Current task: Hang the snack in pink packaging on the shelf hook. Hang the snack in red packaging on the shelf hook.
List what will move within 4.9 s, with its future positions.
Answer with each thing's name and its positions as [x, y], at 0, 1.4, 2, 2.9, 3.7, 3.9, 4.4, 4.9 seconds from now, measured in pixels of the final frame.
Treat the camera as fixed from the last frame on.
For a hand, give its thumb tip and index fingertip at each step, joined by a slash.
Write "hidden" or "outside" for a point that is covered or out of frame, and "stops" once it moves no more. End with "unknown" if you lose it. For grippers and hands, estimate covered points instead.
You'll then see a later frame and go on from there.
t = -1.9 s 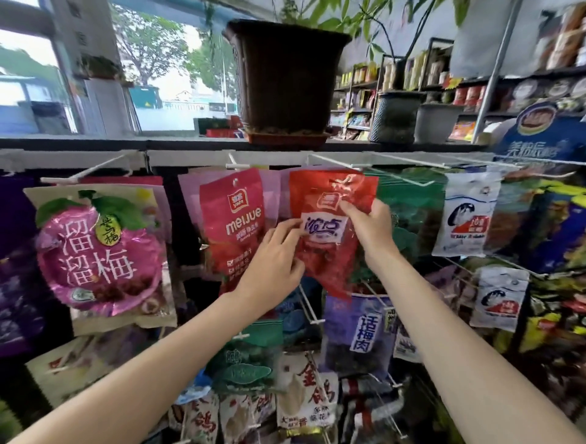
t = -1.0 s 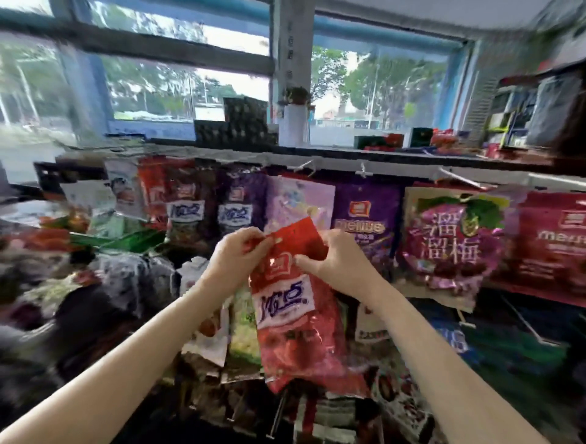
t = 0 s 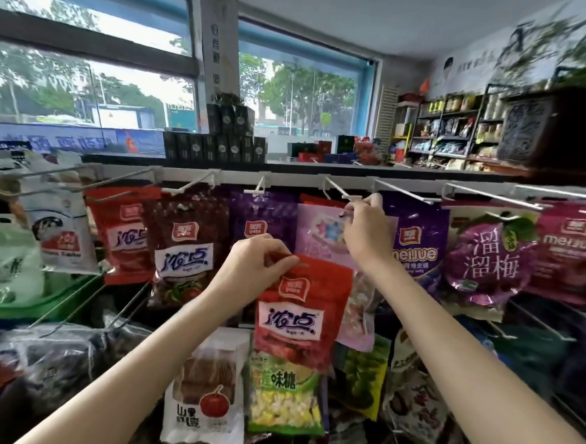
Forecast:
red Yake candy bag: [300, 313] [346, 285] [309, 304] [308, 302] [75, 244] [84, 247] [112, 240] [88, 232]
pink star candy bag: [337, 265] [428, 318] [330, 247] [341, 256] [339, 273] stops
left hand: [297, 257]/[293, 263] [349, 231]/[342, 234] [310, 250]/[304, 250] [301, 248]/[296, 251] [80, 188]/[72, 190] [87, 192]/[79, 194] [99, 214]/[108, 193] [135, 245]/[148, 237]
right hand: [354, 216]/[350, 210] [413, 256]/[407, 257] [346, 202]/[348, 205] [345, 234]/[340, 227] [88, 195]/[94, 198] [102, 194]/[103, 199] [121, 190]/[130, 191] [158, 223]/[146, 217]

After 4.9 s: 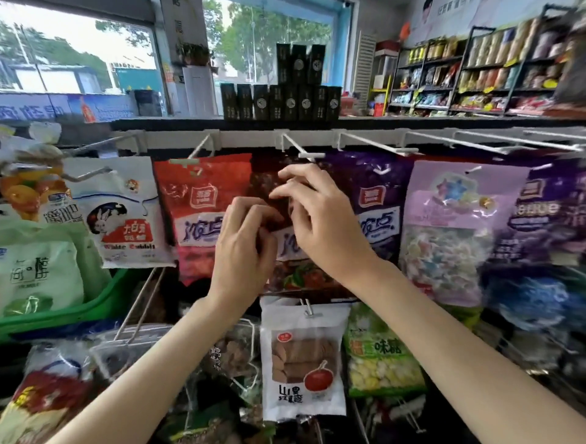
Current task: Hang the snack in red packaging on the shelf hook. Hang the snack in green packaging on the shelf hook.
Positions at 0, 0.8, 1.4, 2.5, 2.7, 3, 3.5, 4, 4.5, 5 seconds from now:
White Rabbit candy bag: hidden outside outside outside outside outside outside outside outside [509, 280]
left hand: [264, 229]/[274, 217] outside outside outside outside outside outside outside outside [531, 235]/[523, 215]
right hand: [300, 198]/[277, 193] outside outside outside outside outside outside outside outside [569, 258]/[555, 260]

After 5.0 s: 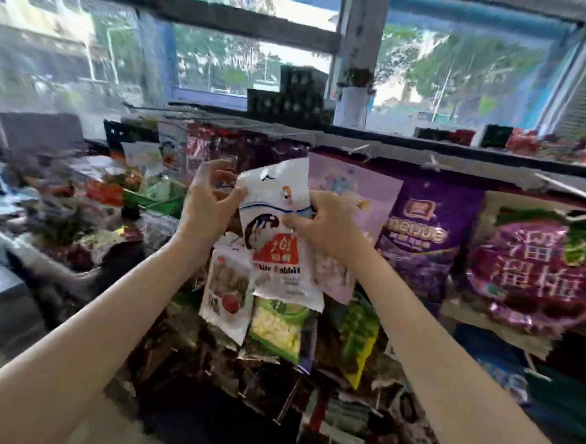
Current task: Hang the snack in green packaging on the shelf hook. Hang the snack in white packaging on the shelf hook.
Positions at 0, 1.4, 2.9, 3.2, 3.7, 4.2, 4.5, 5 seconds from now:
White Rabbit candy bag: [279, 233] [138, 143] hidden hidden hidden hidden hidden hidden
left hand: [243, 178]/[230, 160] [144, 114]/[144, 115] [382, 374]/[415, 348] outside outside outside outside outside
right hand: [284, 214]/[280, 214] [147, 111]/[155, 133] [424, 422]/[442, 429] outside outside outside outside outside

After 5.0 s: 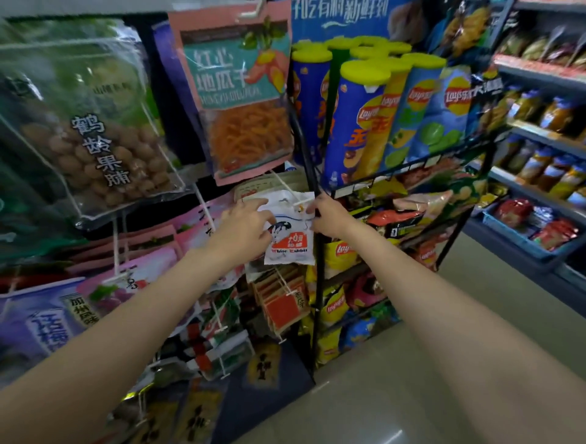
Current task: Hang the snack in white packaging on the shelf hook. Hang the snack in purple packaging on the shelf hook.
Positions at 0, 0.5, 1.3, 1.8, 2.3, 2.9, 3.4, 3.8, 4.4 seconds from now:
White Rabbit candy bag: [289, 228] [324, 244] outside hidden hidden hidden hidden hidden hidden
left hand: [266, 228]/[273, 218] [301, 239]/[294, 195] unknown
right hand: [310, 217]/[307, 207] [301, 189]/[294, 202] unknown

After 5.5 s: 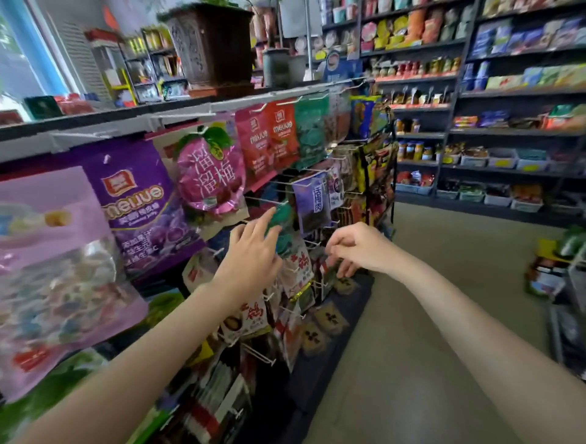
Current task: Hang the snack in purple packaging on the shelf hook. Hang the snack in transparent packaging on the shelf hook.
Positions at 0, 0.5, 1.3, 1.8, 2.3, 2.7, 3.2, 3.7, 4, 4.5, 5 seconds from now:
purple dried plum bag: [312, 202] [312, 202] [317, 195] [319, 198] [327, 198] [321, 197] stops
transparent bag of round preserved fruit: hidden [328, 119] [328, 119] [328, 119] [328, 119] [328, 119] [328, 119] [328, 119] [329, 118] [368, 107] [357, 155]
left hand: [276, 250]/[277, 223] [316, 180]/[315, 171] [316, 179]/[311, 176] [318, 176]/[314, 173] [324, 174]/[319, 170] [333, 154]/[332, 151] [350, 140]/[347, 135] [343, 134]/[339, 126] [336, 127]/[326, 114] [344, 100]/[339, 90] [327, 134]/[328, 129]
right hand: [331, 245]/[326, 254] [354, 162]/[351, 167] [328, 175]/[320, 175] [325, 179]/[319, 176] [329, 173]/[323, 173] [348, 138]/[341, 141] [363, 131]/[356, 132] [349, 126]/[340, 122] [332, 111]/[326, 109] [354, 94]/[364, 99] [336, 133]/[345, 132]

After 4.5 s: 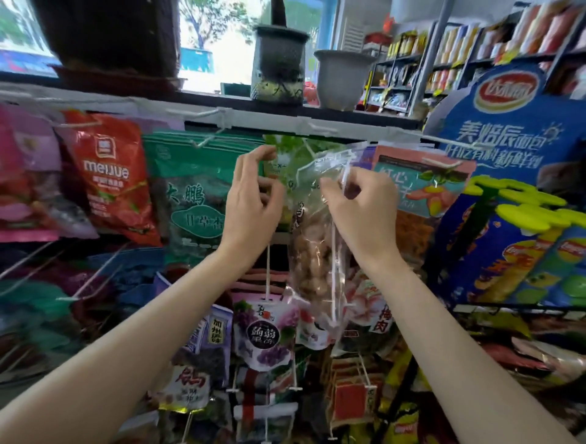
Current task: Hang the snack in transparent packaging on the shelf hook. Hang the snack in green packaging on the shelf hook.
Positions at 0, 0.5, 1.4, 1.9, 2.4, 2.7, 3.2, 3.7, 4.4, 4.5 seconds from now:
transparent bag of round preserved fruit: [319, 238] outside outside outside outside outside outside outside outside outside
left hand: [277, 177]/[276, 148] outside outside outside outside outside outside outside outside outside
right hand: [326, 177]/[344, 206] outside outside outside outside outside outside outside outside outside

